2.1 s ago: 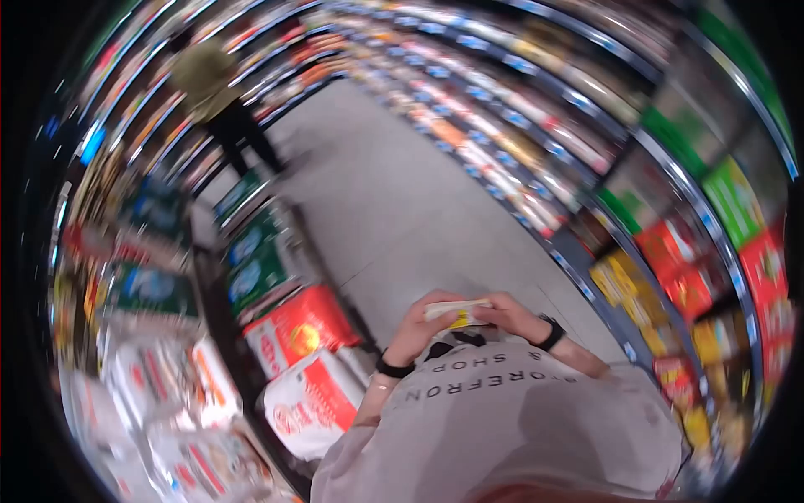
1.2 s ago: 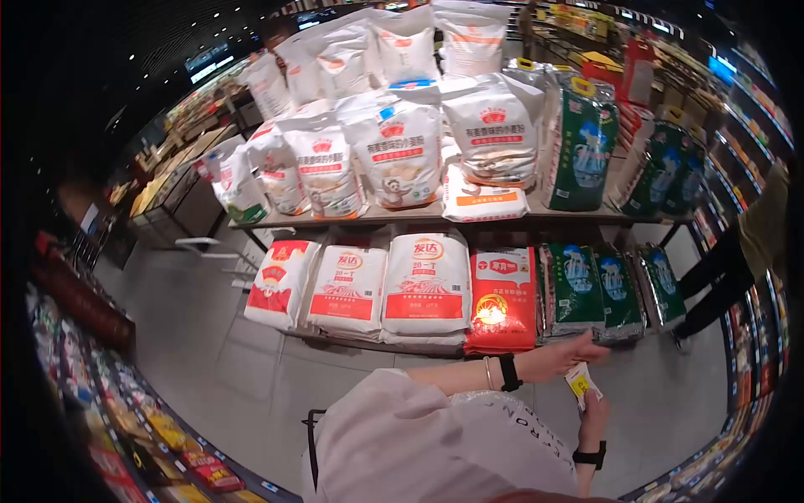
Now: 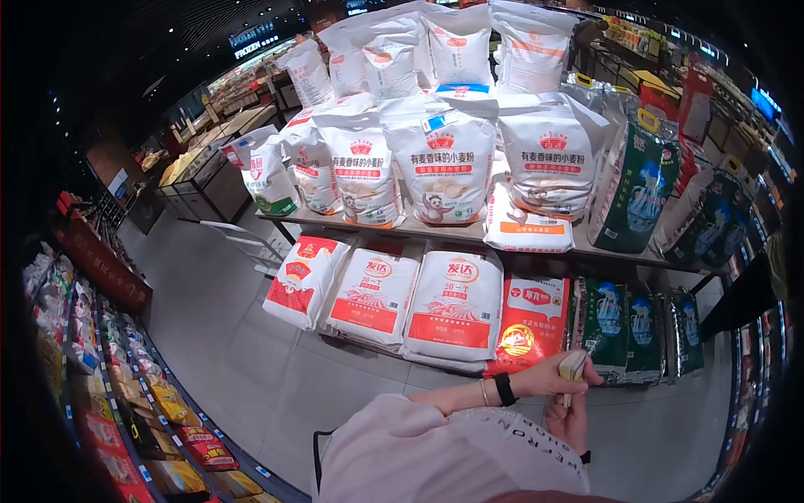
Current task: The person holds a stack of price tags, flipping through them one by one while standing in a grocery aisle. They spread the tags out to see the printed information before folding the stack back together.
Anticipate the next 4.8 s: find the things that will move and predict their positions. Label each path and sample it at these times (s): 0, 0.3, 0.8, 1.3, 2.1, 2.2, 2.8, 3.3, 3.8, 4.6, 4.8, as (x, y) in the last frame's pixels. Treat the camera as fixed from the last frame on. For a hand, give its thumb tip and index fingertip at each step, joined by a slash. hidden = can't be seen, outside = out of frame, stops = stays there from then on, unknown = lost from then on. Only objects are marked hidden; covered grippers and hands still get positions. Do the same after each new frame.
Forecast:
stack of yellow and white price tags: (572, 371) (619, 380) (693, 426) (733, 413) (758, 390) (759, 394) hidden hidden hidden hidden hidden
left hand: (585, 388)/(591, 372) (612, 386)/(633, 353) (702, 419)/(705, 418) (739, 397)/(736, 408) (763, 381)/(763, 385) unknown
right hand: (583, 386)/(569, 381) (624, 388)/(617, 383) (687, 433)/(695, 428) (724, 428)/(741, 420) unknown

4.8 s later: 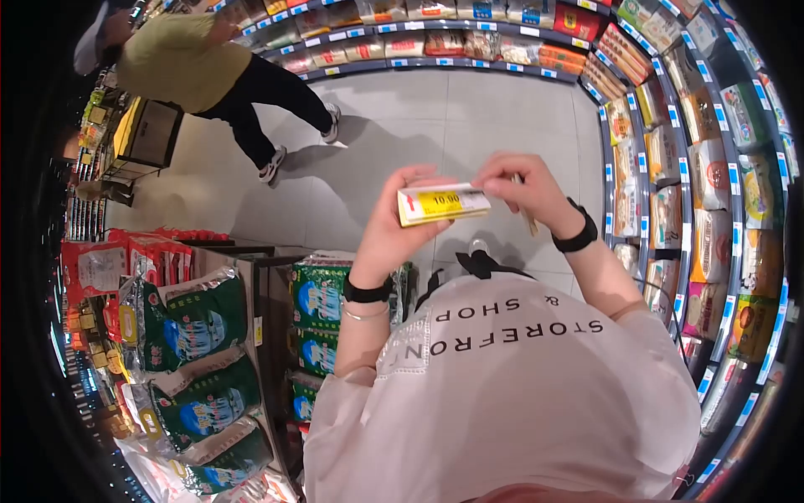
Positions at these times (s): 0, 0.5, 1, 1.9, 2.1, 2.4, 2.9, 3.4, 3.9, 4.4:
stack of yellow and white price tags: (443, 202) (455, 149) (462, 132) (454, 112) (451, 109) (458, 116) (460, 121) (453, 109) (467, 121) (465, 124)
left hand: (448, 227)/(434, 174) (432, 149)/(440, 137) (442, 151)/(447, 118) (442, 123)/(443, 99) (438, 116)/(439, 95) (442, 129)/(444, 103) (445, 137)/(447, 109) (437, 106)/(444, 98) (453, 130)/(455, 109) (453, 135)/(453, 113)
right hand: (487, 197)/(481, 192) (490, 144)/(497, 143) (495, 123)/(501, 130) (489, 105)/(494, 111) (484, 113)/(487, 111) (489, 107)/(489, 114) (492, 98)/(493, 114) (487, 114)/(492, 113) (503, 99)/(503, 114) (502, 100)/(503, 115)

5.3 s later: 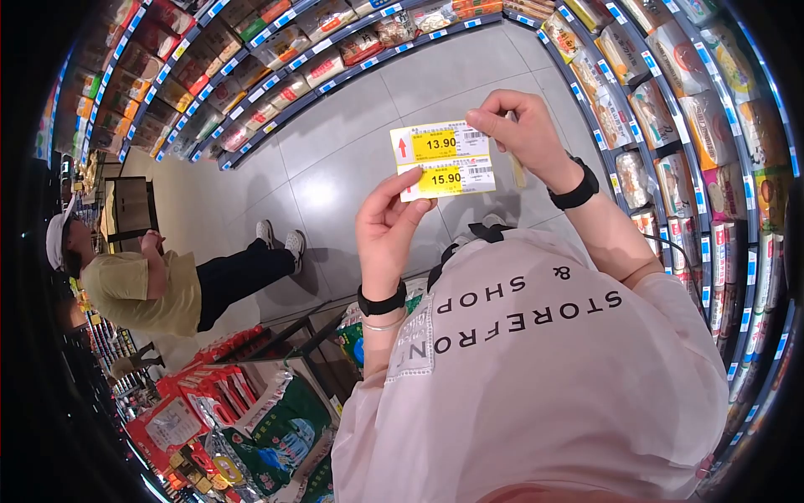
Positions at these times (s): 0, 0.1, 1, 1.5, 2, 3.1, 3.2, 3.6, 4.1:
stack of yellow and white price tags: (442, 160) (443, 161) (438, 170) (431, 164) (433, 163) (441, 172) (441, 177) (448, 165) (471, 155)
left hand: (426, 204)/(411, 167) (422, 198)/(417, 174) (400, 169)/(408, 169) (390, 161)/(403, 164) (388, 160)/(402, 158) (438, 196)/(415, 157) (432, 192)/(415, 160) (435, 191)/(447, 168) (478, 192)/(466, 163)
right hand: (471, 117)/(476, 128) (470, 119)/(475, 129) (460, 138)/(470, 150) (465, 153)/(452, 133) (470, 169)/(453, 130) (479, 167)/(467, 140) (476, 170)/(464, 139) (505, 82)/(492, 102) (466, 88)/(472, 104)

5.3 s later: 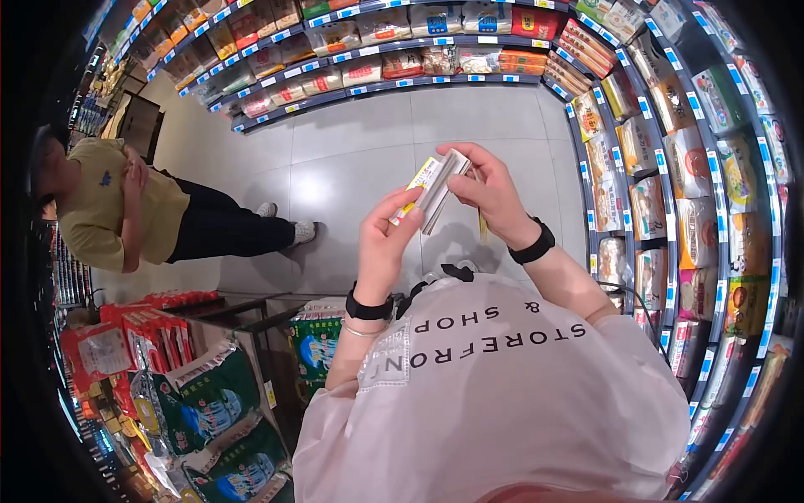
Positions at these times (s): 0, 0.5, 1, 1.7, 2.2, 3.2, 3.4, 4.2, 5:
stack of yellow and white price tags: (433, 190) (424, 200) (401, 214) (370, 260) (317, 276) (252, 320) (251, 323) (221, 192) (167, 194)
left hand: (417, 212)/(419, 190) (407, 222)/(413, 204) (404, 245)/(391, 218) (352, 292)/(373, 286) (336, 299)/(314, 291) (250, 337)/(250, 330) (248, 338)/(232, 327) (211, 204)/(196, 206) (162, 210)/(158, 200)
right hand: (450, 179)/(441, 154) (444, 189)/(430, 163) (423, 210)/(408, 181) (397, 251)/(369, 227) (336, 267)/(313, 245) (250, 302)/(257, 298) (245, 302)/(250, 296) (220, 176)/(225, 178) (174, 182)/(169, 168)

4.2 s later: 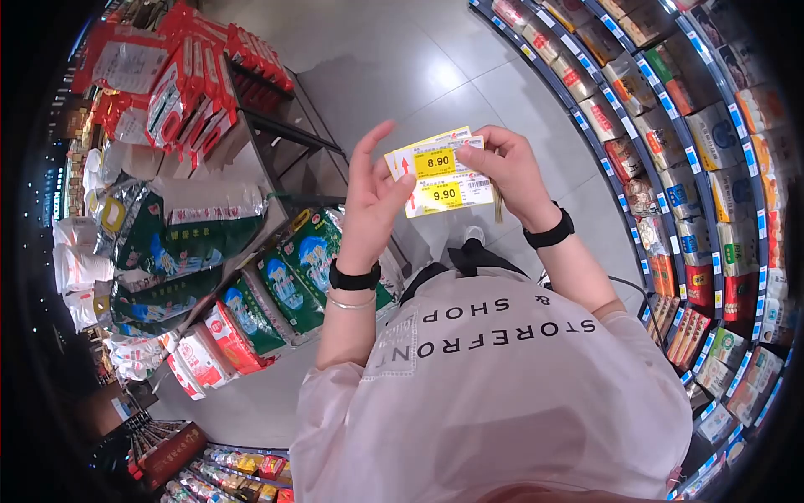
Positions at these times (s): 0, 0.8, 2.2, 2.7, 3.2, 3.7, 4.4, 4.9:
stack of yellow and white price tags: (441, 172) (369, 29) outside outside outside outside outside outside
left hand: (418, 178)/(392, 129) (341, 37)/(350, 16) outside outside outside outside outside outside
right hand: (461, 150)/(460, 153) (395, 34)/(407, 5) outside outside outside outside outside outside

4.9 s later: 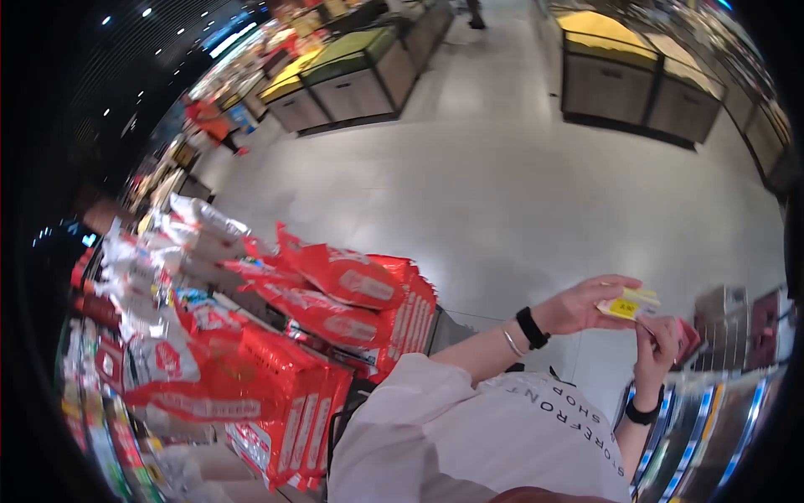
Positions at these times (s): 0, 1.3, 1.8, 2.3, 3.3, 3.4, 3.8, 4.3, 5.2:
stack of yellow and white price tags: (628, 306) (622, 319) (614, 321) (614, 324) (616, 319) (614, 319) (621, 305) (631, 326) (632, 320)
left hand: (616, 289)/(637, 277) (617, 273)/(635, 277) (615, 263)/(634, 275) stops
right hand: (640, 328)/(642, 320) (630, 363)/(635, 343) (626, 369)/(628, 352) (624, 374)/(626, 356) (623, 373)/(627, 355) (623, 373)/(626, 355) (629, 369)/(636, 354) (651, 317)/(660, 324) (651, 333)/(658, 332)

